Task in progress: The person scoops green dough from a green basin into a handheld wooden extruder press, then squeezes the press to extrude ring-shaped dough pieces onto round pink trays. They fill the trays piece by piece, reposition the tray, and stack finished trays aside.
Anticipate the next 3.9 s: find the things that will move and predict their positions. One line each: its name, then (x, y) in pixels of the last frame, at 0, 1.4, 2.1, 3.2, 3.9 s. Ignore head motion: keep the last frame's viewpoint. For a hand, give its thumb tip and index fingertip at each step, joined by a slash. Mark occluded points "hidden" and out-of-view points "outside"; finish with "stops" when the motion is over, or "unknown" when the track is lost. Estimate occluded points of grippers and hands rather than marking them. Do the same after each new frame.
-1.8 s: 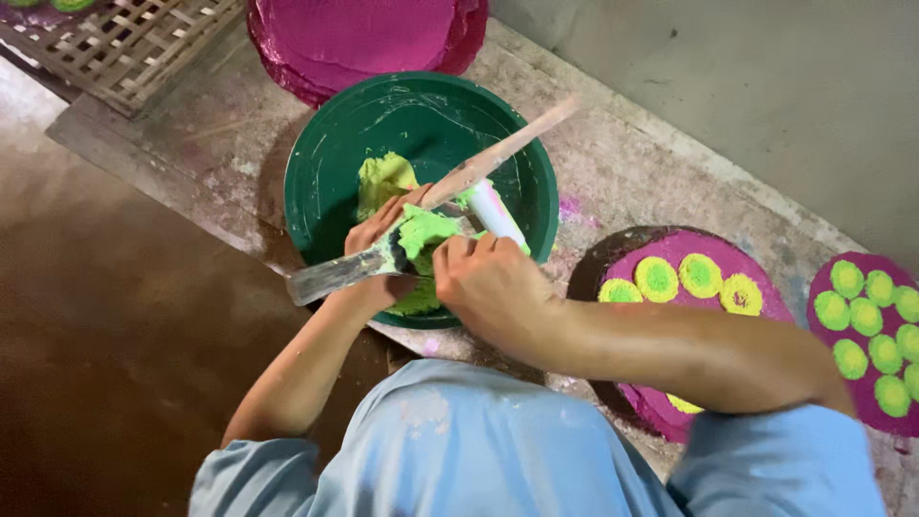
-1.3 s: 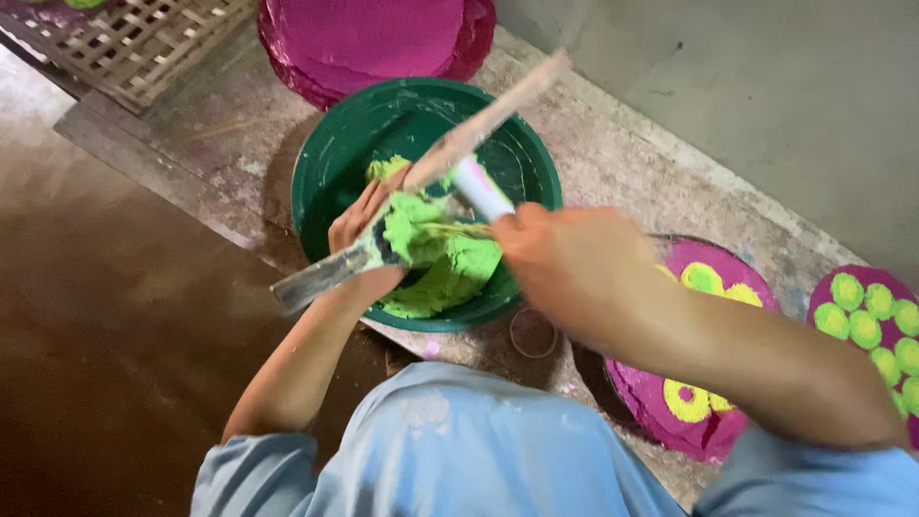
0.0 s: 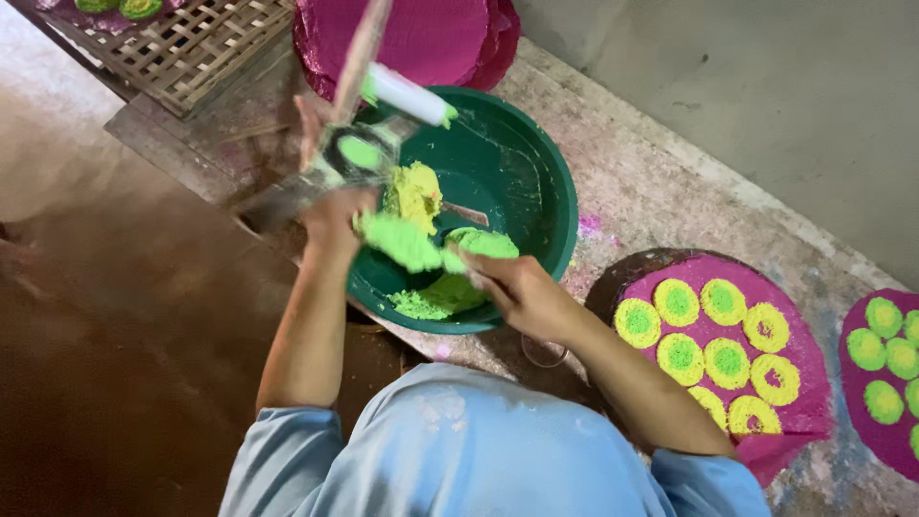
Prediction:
wooden extruder press: (349, 151) (754, 437) (813, 431) (721, 365) (814, 393)
wooden spatula: (467, 269) (544, 301) stops
pink mat with yellow-rimmed dough rounds: (714, 359) (714, 359) (671, 345) (736, 346) (689, 335)
round tray lined with pink mesh: (707, 362) (707, 362) (666, 348) (717, 361) (684, 337)
left hand: (380, 143)/(297, 95) (737, 470)/(751, 429) (599, 294)/(612, 266) (661, 247)/(684, 254) (605, 344)/(584, 307)
right hand: (480, 285)/(456, 249) outside/(740, 459) outside/(784, 471) (763, 408)/(726, 447) (876, 473)/(775, 413)

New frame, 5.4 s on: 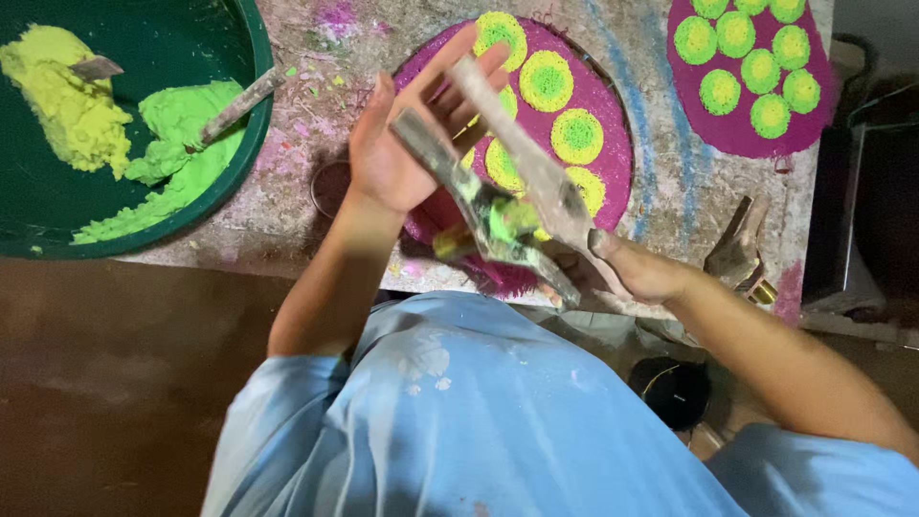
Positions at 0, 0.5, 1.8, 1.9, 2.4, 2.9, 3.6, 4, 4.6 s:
wooden extruder press: (524, 208) (518, 167) (588, 200) (592, 192) (650, 183) (638, 183) (657, 248) (681, 253) (681, 253)
pink mat with yellow-rimmed dough rounds: (524, 144) (524, 144) (524, 144) (524, 144) (524, 144) (524, 144) (492, 161) (494, 163) (481, 167)
left hand: (377, 85)/(465, 40) (399, 51)/(423, 48) (507, 78)/(531, 88) (517, 65)/(542, 76) (584, 50)/(600, 66) (599, 11)/(656, 56) (389, 166)/(372, 145) (390, 182)/(393, 141) (393, 210)/(398, 137)
right hand: (607, 234)/(550, 247) (570, 197)/(561, 229) (620, 243)/(613, 271) (624, 238)/(600, 237) (662, 232)/(654, 251) (646, 247)/(625, 230) (636, 282)/(692, 287) (604, 149)/(626, 135) (590, 144)/(610, 125)

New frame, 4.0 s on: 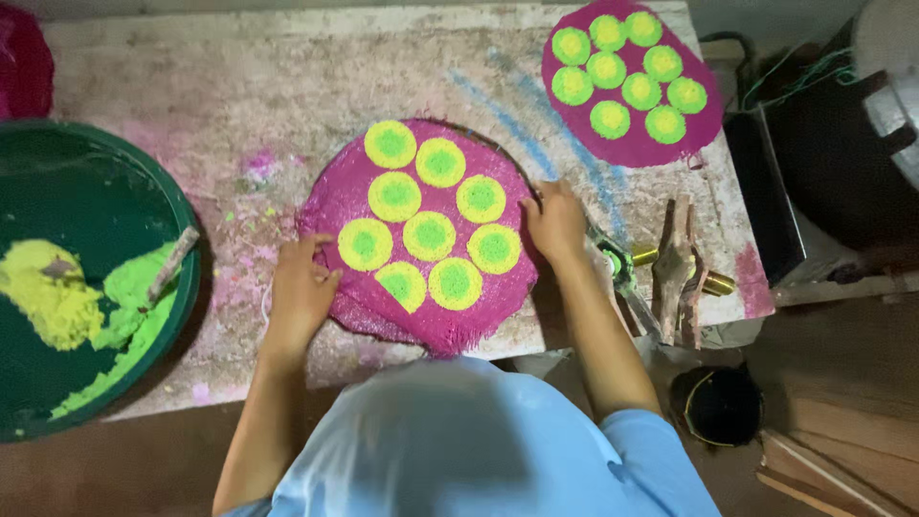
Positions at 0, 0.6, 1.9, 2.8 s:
wooden extruder press: (617, 273) (617, 273) (617, 273) (599, 266)
pink mat with yellow-rimmed dough rounds: (424, 233) (418, 238) (530, 89) (532, 95)
left hand: (338, 275)/(331, 240) (343, 299)/(331, 236) (455, 93)/(445, 38) (282, 328)/(272, 304)
right hand: (516, 193)/(531, 175) (504, 191)/(515, 171) (636, 36)/outside (594, 324)/(640, 290)

